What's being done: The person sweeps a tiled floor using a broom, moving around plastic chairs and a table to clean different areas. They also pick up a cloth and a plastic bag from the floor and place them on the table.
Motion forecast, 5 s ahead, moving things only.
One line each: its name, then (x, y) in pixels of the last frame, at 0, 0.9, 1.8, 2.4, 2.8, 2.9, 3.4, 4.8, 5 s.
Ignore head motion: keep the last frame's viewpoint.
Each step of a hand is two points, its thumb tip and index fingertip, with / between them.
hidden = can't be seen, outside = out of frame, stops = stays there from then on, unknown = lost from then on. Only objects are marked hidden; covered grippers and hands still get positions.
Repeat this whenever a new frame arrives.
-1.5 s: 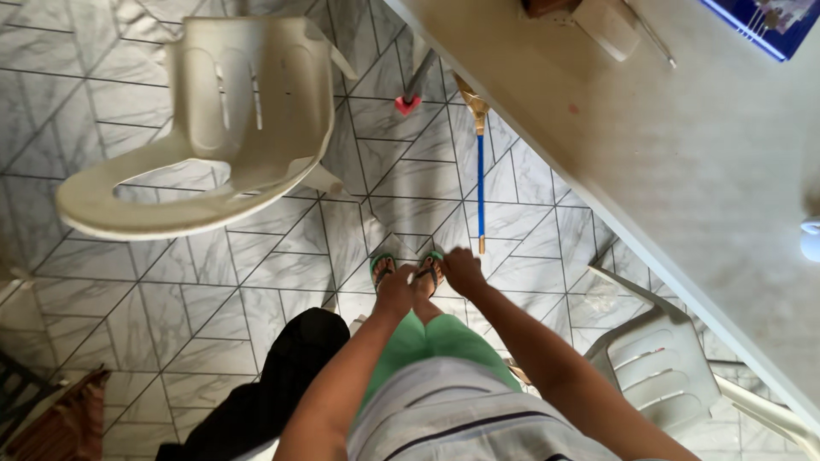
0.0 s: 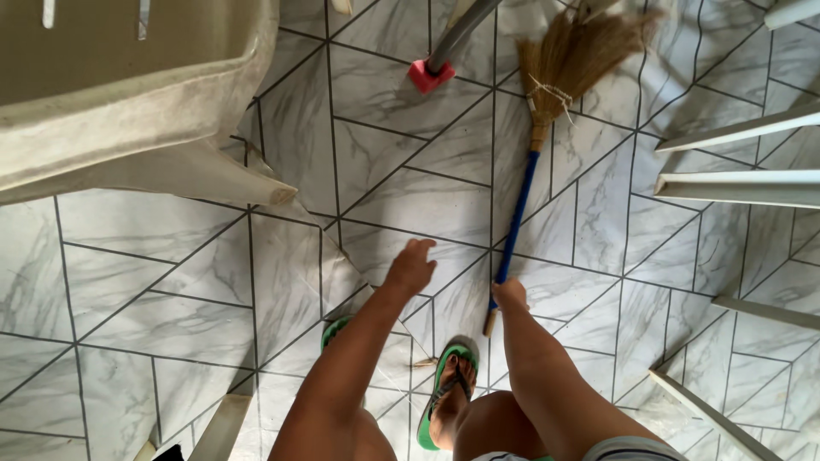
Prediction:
straw broom with blue handle: (536, 151) (560, 70) (374, 249) (667, 434) (612, 366) outside outside hidden hidden
left hand: (433, 263)/(432, 244) outside/(471, 432) outside outside outside outside outside outside/(205, 453) outside
right hand: (490, 282)/(503, 284) (599, 248)/(588, 229) outside outside outside outside outside outside (534, 451)/(524, 452)

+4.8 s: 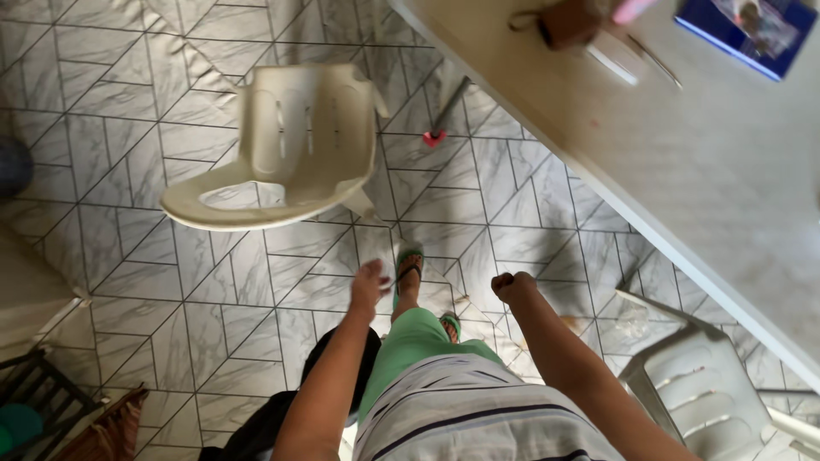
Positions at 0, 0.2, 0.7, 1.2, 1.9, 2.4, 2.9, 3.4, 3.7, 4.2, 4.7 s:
straw broom with blue handle: hidden hidden (408, 172) (425, 184) (585, 251) (582, 250) (589, 272) (612, 287) (585, 330) (607, 278) (626, 301)
cream plastic chair: (297, 151) (297, 151) (294, 152) (319, 160) (497, 189) (518, 171) (513, 157) stops
left hand: (378, 263)/(380, 262) (267, 249)/(297, 243) (222, 211)/(233, 204) (234, 205)/(227, 194) (444, 185)/(441, 181) (489, 144)/(486, 129) (540, 281)/(527, 295) (567, 341)/(557, 350) (550, 332)/(541, 326) (548, 311)/(537, 304) (613, 350)/(615, 340)
right hand: (511, 275)/(509, 274) (481, 256)/(476, 253) (365, 176)/(368, 201) (388, 196)/(391, 200) (566, 260)/(559, 262) (599, 224)/(588, 228) (531, 308)/(535, 300) (571, 352)/(575, 332) (573, 346)/(576, 337) (572, 316)/(574, 311) (554, 325)/(553, 325)

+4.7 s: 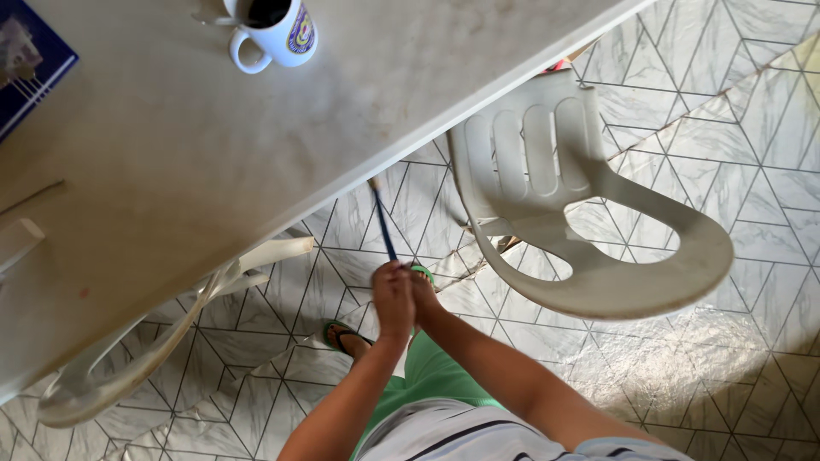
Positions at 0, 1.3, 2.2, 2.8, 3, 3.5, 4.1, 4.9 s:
straw broom with blue handle: (381, 211) (623, 280) (401, 205) (527, 264) (558, 253) (561, 266) (545, 253) (453, 258)
grey-white plastic chair: (564, 192) (533, 182) (344, 223) (354, 204) stops
left hand: (404, 274)/(397, 264) (469, 229)/(477, 230) (248, 300)/(279, 272) (388, 271)/(409, 277) (400, 265)/(417, 274) (415, 261)/(424, 273) (404, 279)/(410, 291) (417, 284)/(423, 295)
right hand: (394, 280)/(396, 278) (629, 240)/(630, 264) (389, 253)/(389, 249) (520, 313)/(518, 313) (512, 337)/(516, 326) (485, 346)/(505, 335) (481, 333)/(498, 322) (432, 345)/(437, 328)

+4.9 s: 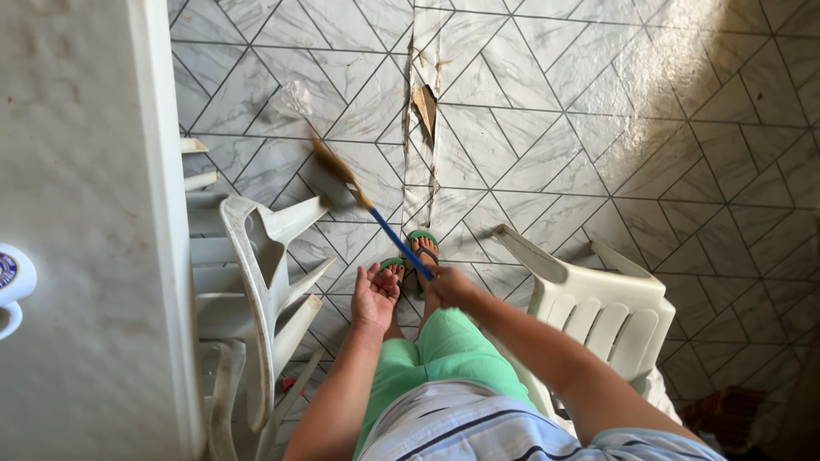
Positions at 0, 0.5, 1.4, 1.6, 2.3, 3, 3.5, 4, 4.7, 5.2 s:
straw broom with blue handle: (373, 211) (391, 66) outside (271, 47) (290, 26) outside (429, 39) (452, 80) (386, 79) (498, 115)
left hand: (360, 268)/(377, 266) (383, 246)/(385, 239) (354, 181)/(341, 172) (330, 175)/(318, 175) (325, 171)/(315, 163) (347, 192)/(350, 194) (394, 234)/(392, 231) (411, 286)/(409, 279) (392, 285)/(391, 257) (402, 287)/(395, 270)
right hand: (431, 283)/(424, 267) (435, 198)/(435, 171) (399, 113)/(402, 92) (339, 158)/(333, 136) (317, 103)/(313, 108) (423, 84)/(422, 71) (452, 148)/(452, 127) (471, 180)/(473, 157) (422, 214)/(422, 188) (486, 233)/(483, 222)

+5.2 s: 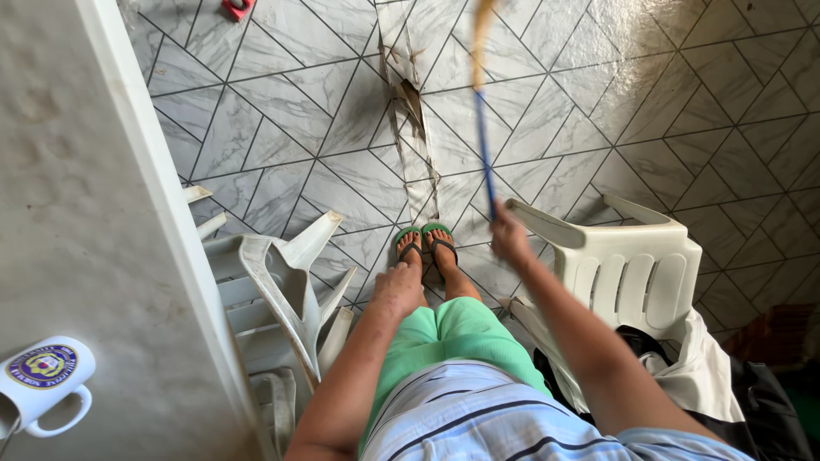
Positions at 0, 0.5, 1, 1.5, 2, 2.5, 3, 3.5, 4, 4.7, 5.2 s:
straw broom with blue handle: (479, 96) (413, 124) (445, 219) (482, 224) (514, 250) (574, 428) outside outside outside outside outside
white plastic chair draped with clothing: (630, 279) (630, 279) (630, 279) (630, 279) (630, 279) (636, 303) (620, 286) (644, 303) (611, 268) (254, 127) (210, 140)
black and white garment: (705, 384) (705, 384) (705, 384) (705, 384) (705, 384) outside (718, 458) outside (761, 398) (376, 88) (274, 96)
left hand: (424, 288)/(414, 272) (409, 284)/(410, 278) (422, 290)/(420, 279) (447, 300)/(449, 287) (549, 382)/(564, 371) outside/(631, 443) (623, 428)/(593, 405) (637, 435)/(597, 410) (654, 399)/(606, 389) (371, 192)/(376, 188) (277, 175)/(288, 183)
right hand: (494, 216)/(488, 205) (448, 199)/(443, 183) (511, 257)/(500, 241) (518, 319)/(517, 297) (489, 364)/(489, 353) outside outside outside (788, 407)/(812, 391) (410, 97)/(404, 70) (280, 89)/(287, 81)

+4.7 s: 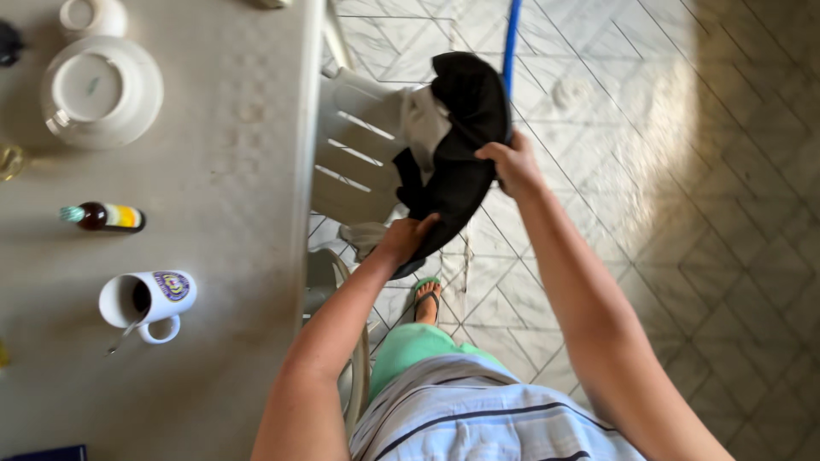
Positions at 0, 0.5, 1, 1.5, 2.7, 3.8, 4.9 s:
straw broom with blue handle: (512, 38) (378, 51) (466, 209) (564, 236) (592, 246) (610, 358) outside
white plastic chair draped with clothing: (365, 154) (336, 154) (346, 144) (346, 144) hidden hidden hidden
black and white garment: (455, 147) (381, 143) (383, 152) (383, 152) (383, 152) hidden hidden
left hand: (430, 222)/(430, 225) (367, 191)/(366, 205) (471, 253)/(456, 227) (548, 330)/(551, 304) (575, 303)/(599, 288) (598, 428)/(599, 417) (603, 454)/(610, 448)
right hand: (483, 149)/(482, 134) (394, 132)/(395, 132) (515, 267)/(509, 253) (564, 369)/(574, 346) (533, 318)/(540, 307) (545, 383)/(549, 374) (586, 445)/(581, 442)

